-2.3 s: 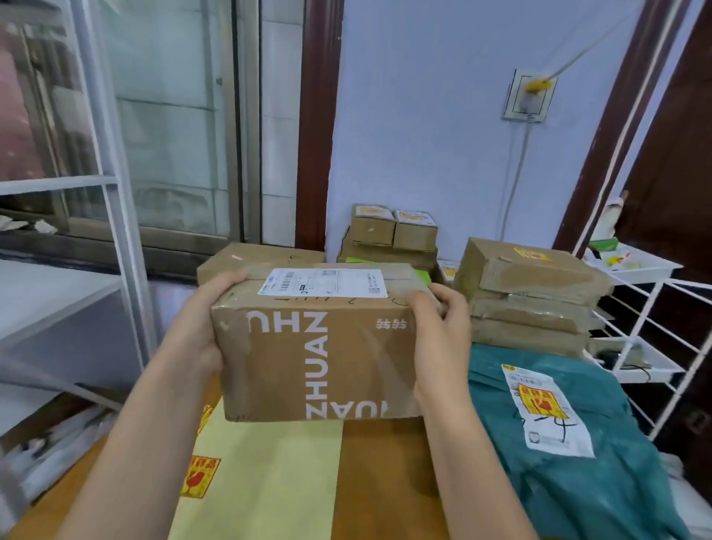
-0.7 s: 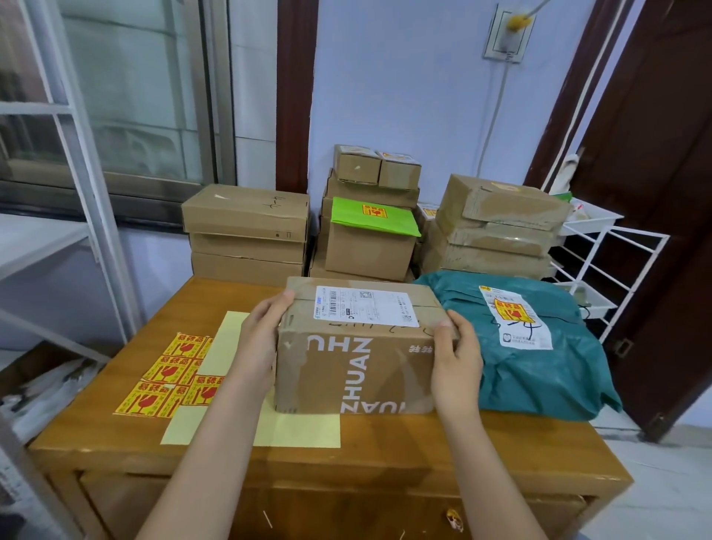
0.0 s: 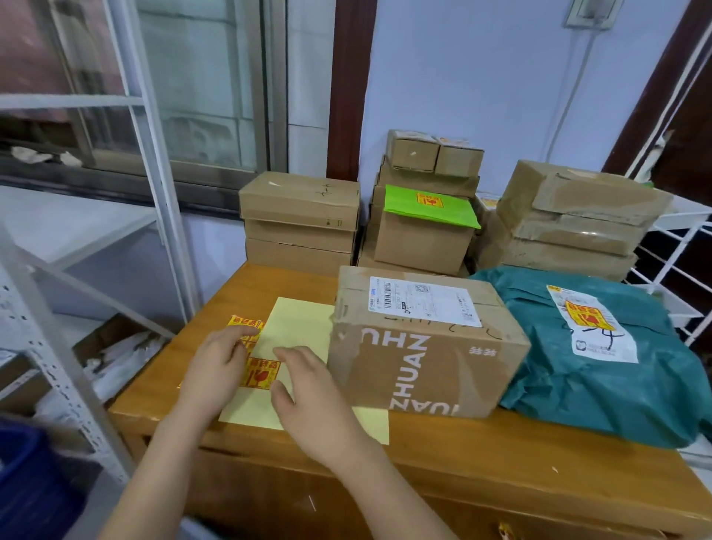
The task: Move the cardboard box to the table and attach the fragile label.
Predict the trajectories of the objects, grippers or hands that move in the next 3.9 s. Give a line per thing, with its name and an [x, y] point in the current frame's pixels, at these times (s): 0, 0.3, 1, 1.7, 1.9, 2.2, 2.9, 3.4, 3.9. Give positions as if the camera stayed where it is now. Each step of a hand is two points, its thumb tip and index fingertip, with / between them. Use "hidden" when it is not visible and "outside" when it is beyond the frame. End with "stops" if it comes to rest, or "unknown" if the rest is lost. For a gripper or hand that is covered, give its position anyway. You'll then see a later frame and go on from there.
yellow and red fragile sticker: [259, 373] [259, 373] [256, 365] [258, 363] [262, 361] [262, 357] [305, 297] [425, 302] [457, 302]
left hand: [237, 346]/[256, 333] [241, 362]/[257, 353] [261, 373]/[260, 351] [274, 381]/[271, 331] [275, 383]/[265, 327] [274, 384]/[265, 327] [259, 299]/[278, 279] [413, 292]/[402, 285] [429, 283]/[426, 299]
right hand: [273, 373]/[267, 343] [275, 367]/[273, 337] [278, 357]/[277, 354] [282, 352]/[281, 346] [282, 347]/[283, 342] [279, 342]/[277, 338] [339, 300]/[323, 293] [445, 288]/[433, 290] [482, 283]/[468, 259]

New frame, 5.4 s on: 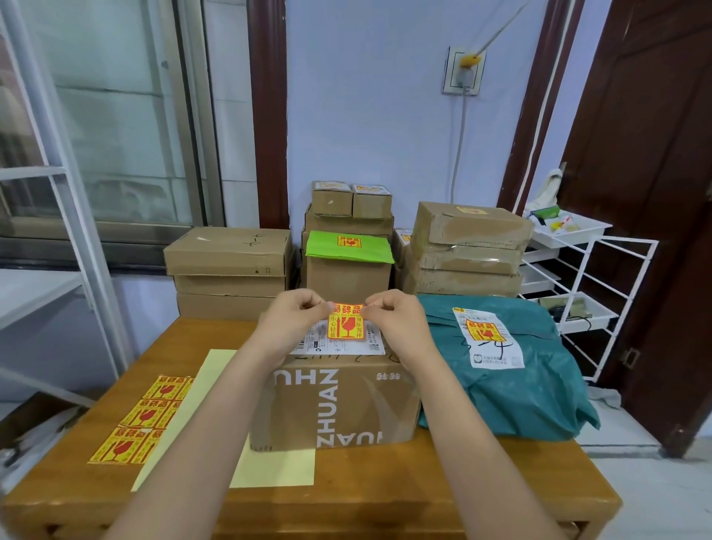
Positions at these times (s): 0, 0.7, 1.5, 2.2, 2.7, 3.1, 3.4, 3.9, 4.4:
ZHUANZHUAN printed cardboard box: [336, 384] [336, 384] [330, 385] [322, 404] stops
yellow and red fragile sticker: [346, 322] [352, 310] [376, 310] [331, 319] [316, 338] [315, 345] [315, 347] stops
left hand: [335, 301]/[327, 320] [307, 278]/[302, 282] [289, 358]/[280, 310] [282, 295]/[296, 301] [300, 323]/[294, 325] [297, 328]/[294, 327] [300, 332]/[299, 327] [300, 338]/[299, 324] [310, 325]/[284, 307]
right hand: [362, 311]/[365, 322] [371, 299]/[370, 314] [391, 297]/[384, 308] [345, 305]/[343, 323] [332, 330]/[341, 339] [328, 334]/[323, 351] [334, 335]/[339, 352] [328, 340]/[337, 336] [327, 322]/[334, 318]

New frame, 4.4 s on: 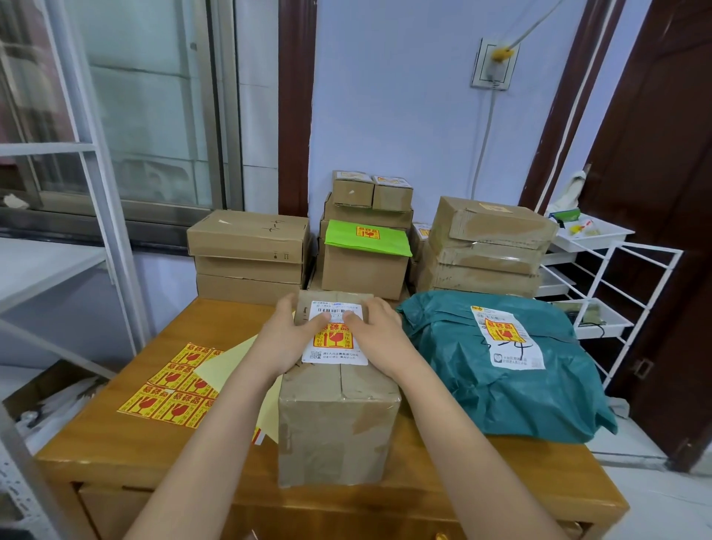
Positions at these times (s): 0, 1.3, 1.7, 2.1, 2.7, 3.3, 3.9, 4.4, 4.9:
ZHUANZHUAN printed cardboard box: [337, 389] [337, 389] [336, 388] [336, 387] [336, 386] [385, 344] [523, 313] stops
yellow and red fragile sticker: [334, 336] [333, 335] [333, 335] [333, 335] [333, 335] [385, 287] [540, 250] stops
left hand: [329, 312]/[303, 293] [334, 341]/[293, 315] [314, 330]/[289, 312] [291, 333]/[313, 335] [287, 352]/[320, 356] [339, 308]/[373, 304] [505, 246]/[485, 247] [512, 251]/[496, 263] [507, 241]/[494, 253]
right hand: [345, 310]/[351, 307] [330, 336]/[376, 307] [366, 328]/[382, 305] [382, 347]/[365, 329] [366, 371]/[372, 347] [446, 326]/[435, 306] [617, 286]/[597, 293] [617, 279]/[598, 281] [613, 269]/[589, 272]

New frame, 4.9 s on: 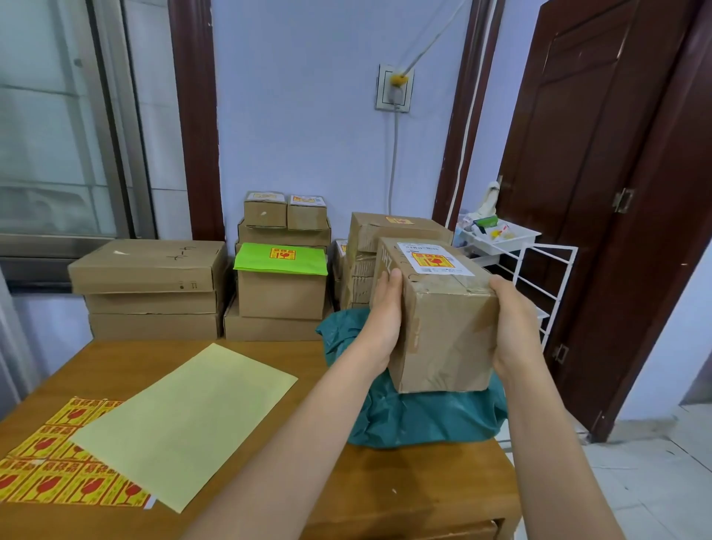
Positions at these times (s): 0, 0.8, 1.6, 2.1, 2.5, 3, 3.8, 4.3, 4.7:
ZHUANZHUAN printed cardboard box: [441, 315] [459, 317] stops
flat cardboard box marked 4-4: [149, 266] [149, 266] [149, 266] [147, 262] [131, 270] [128, 301] [212, 381] [237, 406] [242, 409]
left hand: [397, 256]/[396, 267] [270, 321]/[283, 322] [106, 280]/[99, 271] [81, 263]/[79, 267] [54, 265]/[48, 277] [39, 316]/[32, 325] [145, 365]/[141, 373] [171, 386]/[173, 398] [173, 392]/[182, 399]
right hand: [489, 276]/[469, 281] [305, 306]/[288, 310] [210, 284]/[209, 285] [187, 272]/[212, 258] [197, 255]/[203, 269] [202, 299]/[210, 288] [286, 367]/[292, 343] [305, 398]/[315, 365] [289, 401]/[291, 371]

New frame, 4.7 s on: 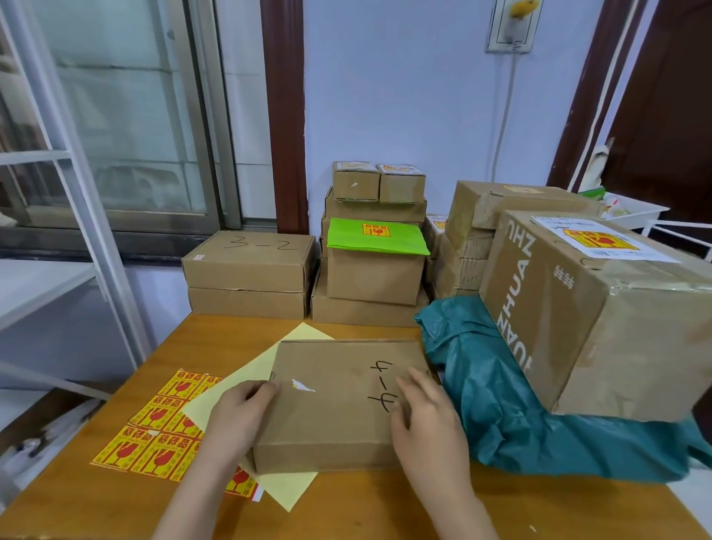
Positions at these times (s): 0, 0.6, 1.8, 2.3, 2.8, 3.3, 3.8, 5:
yellow and red fragile sticker: [182, 384] [182, 384] [185, 382] [182, 380] [184, 375] [184, 339] [255, 331] [353, 365]
left hand: [272, 377]/[281, 384] [182, 403]/[175, 403] [173, 372]/[179, 371] [172, 369]/[175, 365] [170, 363]/[170, 361] [162, 334]/[164, 334] [237, 330]/[238, 325] [341, 346]/[346, 348]
right hand: [396, 400]/[396, 366] [390, 421]/[392, 397] [392, 393]/[393, 372] [393, 393]/[394, 370] [392, 393]/[394, 371] [393, 393]/[394, 371] [393, 392]/[394, 369] [367, 348]/[362, 353]

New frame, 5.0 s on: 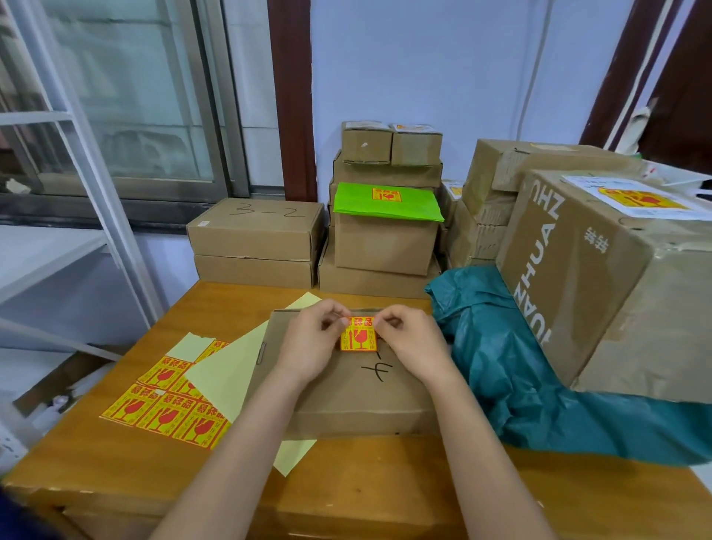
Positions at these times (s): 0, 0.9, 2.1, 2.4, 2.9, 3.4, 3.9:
left hand: [346, 315]/[351, 317] [352, 324]/[349, 325] [337, 324]/[331, 310] [348, 337]/[335, 312] [345, 347]/[341, 315] [322, 341]/[326, 320] [333, 424]/[305, 344]
right hand: [373, 318]/[367, 322] [366, 326]/[365, 331] [360, 331]/[366, 324] [344, 347]/[355, 318] [355, 336]/[358, 314] [377, 328]/[370, 321] [367, 429]/[369, 344]

